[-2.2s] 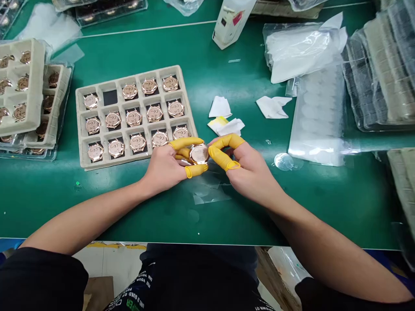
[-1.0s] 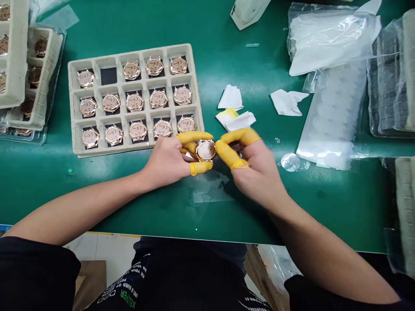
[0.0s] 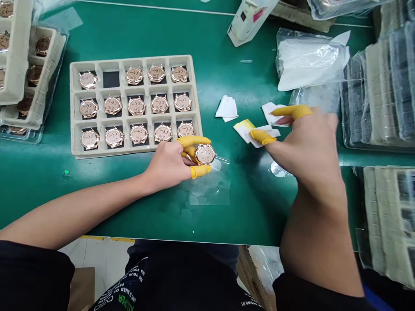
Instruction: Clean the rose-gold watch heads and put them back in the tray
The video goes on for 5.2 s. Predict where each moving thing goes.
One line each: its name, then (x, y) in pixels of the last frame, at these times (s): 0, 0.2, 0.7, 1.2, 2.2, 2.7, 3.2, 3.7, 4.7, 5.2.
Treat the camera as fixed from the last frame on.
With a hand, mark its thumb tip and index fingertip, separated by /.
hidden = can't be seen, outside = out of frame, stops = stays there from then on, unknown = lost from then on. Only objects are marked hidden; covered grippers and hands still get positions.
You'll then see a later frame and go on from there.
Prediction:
rose-gold watch head: (205, 155) (205, 154) (202, 154) (200, 157) (202, 154) (203, 156) (195, 113) (106, 81) stops
yellow and white pad: (244, 130) (244, 130) (220, 152) (211, 156) (204, 159) (243, 135) (234, 127) stops
metal tweezers: (219, 160) (219, 161) (218, 163) hidden hidden (216, 161) (210, 164) (211, 167) stops
left hand: (209, 172)/(209, 146) (210, 172)/(210, 146) (207, 170)/(208, 146) (203, 172)/(208, 150) (205, 172)/(208, 148) (207, 171)/(210, 147) (217, 177)/(211, 138) (212, 177)/(210, 165) (208, 174)/(211, 154) (210, 171)/(211, 151)
right hand: (245, 136)/(258, 120) (235, 133)/(250, 126) (225, 151)/(221, 151) (214, 150)/(210, 158) (219, 156)/(208, 167) (236, 138)/(247, 111) (197, 114)/(197, 102) (127, 70)/(132, 68) (144, 67)/(141, 57) (146, 84)/(147, 78)

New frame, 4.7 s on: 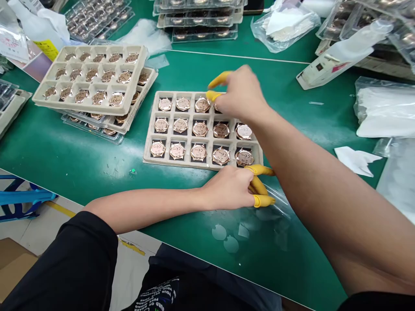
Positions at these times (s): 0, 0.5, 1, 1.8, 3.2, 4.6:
rose-gold watch head: (202, 105) (202, 105) (221, 129) (262, 182) (261, 178) (259, 173)
white wiping cloth: hidden hidden hidden (296, 137) hidden (335, 168)
metal tweezers: (274, 199) (275, 197) (277, 195) (281, 195) hidden (276, 189)
left hand: (272, 204)/(274, 183) (274, 202)/(273, 181) (277, 202)/(273, 178) (271, 202)/(268, 173) (268, 197)/(266, 172) (272, 197)/(263, 165)
right hand: (216, 95)/(215, 87) (219, 109)/(219, 104) unknown

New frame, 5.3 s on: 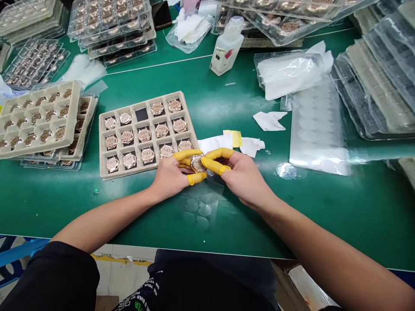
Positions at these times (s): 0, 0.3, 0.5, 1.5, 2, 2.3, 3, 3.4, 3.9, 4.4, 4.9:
yellow and white pad: (233, 138) (233, 138) (233, 138) (233, 138) (242, 130) (207, 165) (241, 123) (248, 122) (212, 165) (211, 157) (208, 169)
white wiping cloth: (214, 143) (214, 143) (214, 143) (214, 143) (214, 143) (209, 178) (233, 144) stops
right hand: (199, 164)/(202, 161) (200, 164)/(202, 161) (201, 164)/(202, 161) (210, 152)/(212, 148) (230, 136)/(241, 132) (208, 168)/(212, 168) (245, 134)/(259, 122) (245, 125)/(251, 122) (210, 168)/(207, 168) (224, 159)/(208, 159) (218, 165)/(205, 168)

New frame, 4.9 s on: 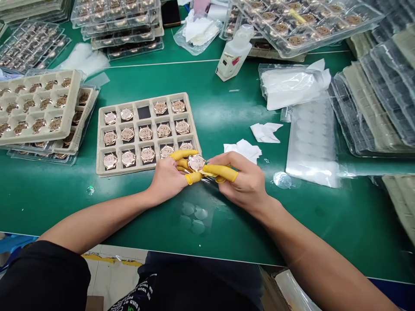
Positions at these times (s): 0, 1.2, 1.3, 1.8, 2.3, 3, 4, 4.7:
rose-gold watch head: (196, 162) (149, 105) (143, 114) stops
rose-gold watch head: (161, 108) (161, 108) (161, 109) (163, 111) (202, 166) stops
yellow and white pad: (209, 173) hidden hidden hidden hidden (230, 144) stops
white wiping cloth: (236, 149) hidden hidden hidden hidden (247, 140) (206, 160) (240, 154)
left hand: (203, 179)/(200, 155) (210, 183)/(209, 164) (210, 183)/(209, 165) (210, 183)/(209, 166) (210, 186)/(205, 156) (207, 183)/(204, 160) (207, 182)/(205, 164) (206, 184)/(205, 160)
right hand: (219, 170)/(206, 172) (151, 110)/(150, 102) (142, 109)/(144, 103) (156, 111)/(167, 107) (189, 167)/(200, 146) (259, 136)/(258, 134) (211, 167)/(210, 151) (229, 155)/(230, 153)

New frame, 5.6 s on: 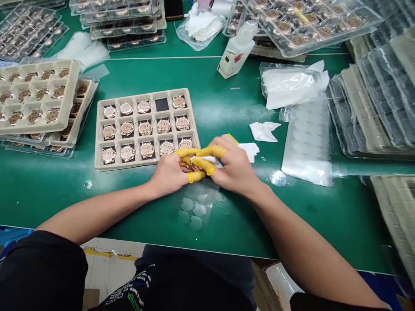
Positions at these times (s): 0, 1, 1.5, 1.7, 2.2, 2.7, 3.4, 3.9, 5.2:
yellow and white pad: (231, 139) (231, 139) (231, 139) (231, 139) (231, 139) (231, 139) (231, 139) (227, 142) (202, 168)
right hand: (203, 161)/(200, 162) (219, 160)/(216, 140) (213, 166)/(207, 163) (214, 166)/(213, 167) (228, 145)/(229, 145) (204, 163)/(207, 163) (228, 142)/(234, 133) (223, 142)/(233, 136) (212, 166)/(206, 168)

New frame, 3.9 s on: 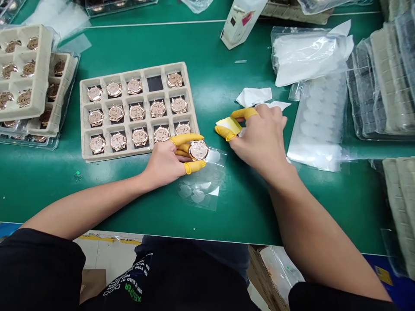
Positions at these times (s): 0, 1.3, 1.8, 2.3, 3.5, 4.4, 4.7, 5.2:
rose-gold watch head: (198, 150) (196, 150) (195, 152) (197, 151) (205, 134) (152, 82) stops
rose-gold watch head: (175, 79) (175, 79) (175, 79) (175, 79) (175, 79) (174, 81) (196, 95) (194, 149)
yellow and white pad: (227, 126) (198, 155) (199, 154) (207, 143) (224, 101) stops
metal tweezers: (213, 156) hidden hidden hidden (202, 155) (207, 156) (206, 154) (207, 170)
right hand: (223, 126)/(234, 119) (210, 153)/(203, 155) (219, 150)/(204, 160) (221, 146)/(205, 145) (196, 132)/(199, 120) (173, 86)/(178, 77) (181, 98)/(197, 81) (187, 148)/(197, 135)

